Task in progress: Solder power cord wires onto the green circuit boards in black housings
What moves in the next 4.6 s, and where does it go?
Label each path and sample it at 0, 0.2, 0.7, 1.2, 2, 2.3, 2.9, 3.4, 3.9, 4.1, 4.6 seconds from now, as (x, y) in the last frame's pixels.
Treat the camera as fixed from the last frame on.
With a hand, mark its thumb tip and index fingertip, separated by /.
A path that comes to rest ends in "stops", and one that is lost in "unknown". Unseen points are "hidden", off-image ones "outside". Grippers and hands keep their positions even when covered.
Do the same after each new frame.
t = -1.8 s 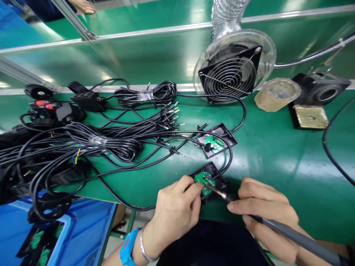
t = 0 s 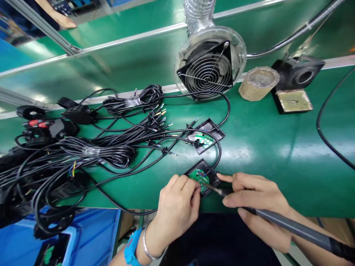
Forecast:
grey soldering iron: (275, 218) (272, 216) (269, 211) (269, 211) (273, 214) (275, 215) (268, 218) (233, 200) (234, 200) (254, 207) (271, 201)
right hand: (240, 202)/(229, 211) (238, 197)/(226, 208) (240, 199)/(226, 206) (239, 196)/(226, 206) (240, 197)/(233, 211) (244, 202)/(234, 211) (247, 209)/(229, 199) (222, 195)/(212, 188) (219, 195)/(212, 186) (231, 192)/(221, 185) (244, 199)/(231, 199)

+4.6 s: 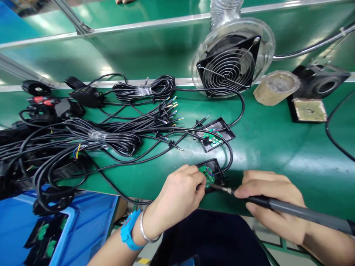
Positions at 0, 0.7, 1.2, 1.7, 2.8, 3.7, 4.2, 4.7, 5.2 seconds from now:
grey soldering iron: (280, 206) (277, 204) (278, 218) (281, 200) (300, 204) outside (352, 98) stops
black housing with green circuit board: (209, 174) (209, 174) (210, 173) (209, 174) (210, 176) (209, 176) (202, 182) (206, 179) (205, 176)
left hand: (202, 183)/(204, 189) (203, 183)/(203, 188) (201, 183)/(203, 188) (202, 183)/(203, 189) (201, 182)/(202, 189) (198, 181)/(202, 188) (188, 204)/(187, 179) (190, 187)/(190, 191) (192, 187)/(195, 175)
right hand: (250, 202)/(238, 199) (249, 201)/(238, 203) (248, 206)/(236, 213) (254, 197)/(240, 210) (264, 199)/(256, 216) (341, 96)/(352, 87) (288, 133)/(295, 127) (205, 192)/(204, 178) (204, 186)/(204, 181)

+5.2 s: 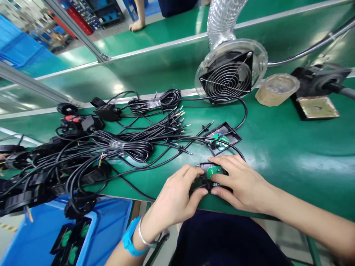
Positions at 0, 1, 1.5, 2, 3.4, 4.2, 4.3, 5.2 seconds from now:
black housing with green circuit board: (215, 177) (224, 175) (223, 174) (220, 179) (215, 174) (216, 176) (216, 175) (214, 178)
left hand: (203, 188)/(205, 177) (209, 180)/(203, 181) (205, 178)/(199, 184) (203, 189)/(197, 176) (194, 175)/(194, 179) (197, 179)/(198, 182) (196, 179)/(198, 181) (195, 181)/(197, 175)
right hand: (215, 187)/(215, 182) (214, 181)/(208, 177) (214, 182)/(209, 179) (211, 181)/(210, 183) (210, 178)/(204, 174) (200, 190)/(202, 178) (200, 189)/(204, 175) (218, 181)/(216, 183)

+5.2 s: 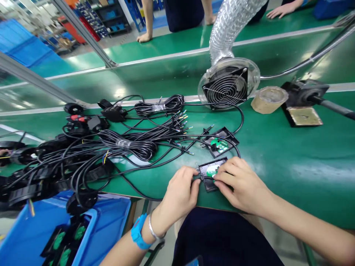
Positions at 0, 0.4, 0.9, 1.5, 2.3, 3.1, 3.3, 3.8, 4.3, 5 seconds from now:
black housing with green circuit board: (215, 174) (215, 175) (216, 175) (216, 173) (215, 186) stops
black housing with green circuit board: (221, 143) (221, 143) (221, 143) (221, 143) (217, 145) (213, 145) (214, 144) (213, 145) (211, 144) (210, 147)
left hand: (196, 180)/(198, 174) (198, 181)/(200, 182) (200, 180)/(201, 182) (200, 179)/(201, 178) (206, 164)/(210, 159) (199, 145)/(203, 142) (198, 143)/(202, 142) (203, 149)/(206, 140) (208, 147)/(204, 145) (200, 140)/(202, 139)
right hand: (217, 179)/(216, 182) (223, 184)/(215, 178) (216, 185)/(213, 178) (208, 183)/(204, 175) (226, 141)/(217, 135) (211, 146)/(206, 134) (207, 147)/(205, 140) (204, 144)/(208, 149) (204, 145)/(205, 146) (205, 144)/(206, 144)

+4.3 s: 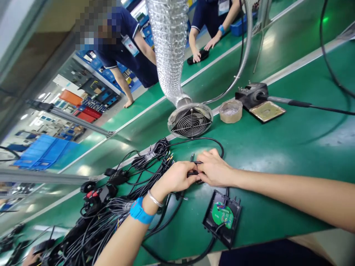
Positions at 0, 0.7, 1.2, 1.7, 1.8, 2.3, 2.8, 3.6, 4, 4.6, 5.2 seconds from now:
black housing with green circuit board: (204, 171) (205, 174) (206, 172) (205, 171) (205, 171) (204, 168) (204, 168) (205, 163) (207, 163) (206, 165) (207, 166)
left hand: (200, 178)/(197, 175) (191, 174)/(193, 171) (193, 175)/(194, 174) (191, 177)/(194, 169) (191, 176)/(194, 169) (191, 178)/(197, 176) (197, 178)/(193, 165) (195, 172)/(197, 165) (194, 171)/(198, 175) (196, 172)/(196, 170) (196, 172)/(197, 173)
right hand: (197, 175)/(200, 175) (198, 174)/(200, 173) (199, 172)/(198, 171) (199, 172)/(199, 171) (198, 173)/(199, 171) (199, 173)/(198, 173) (197, 172)/(197, 172) (198, 173)/(202, 177) (198, 172)/(205, 178) (208, 172)/(205, 171) (201, 176)/(201, 170)

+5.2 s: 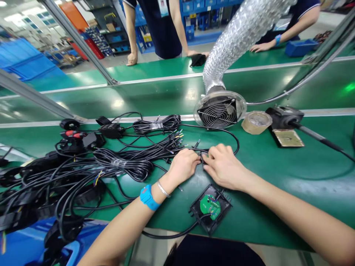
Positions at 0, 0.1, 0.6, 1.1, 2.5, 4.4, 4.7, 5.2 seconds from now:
left hand: (199, 160)/(198, 162) (199, 160)/(199, 160) (199, 163)/(200, 164) (200, 164)/(200, 165) (200, 164)/(202, 164) (205, 167)/(200, 166) (202, 166)/(201, 166) (201, 168)/(200, 172)
right hand: (205, 166)/(205, 161) (208, 160)/(208, 160) (209, 162)/(207, 164) (228, 160)/(220, 162) (214, 160)/(208, 164) unknown

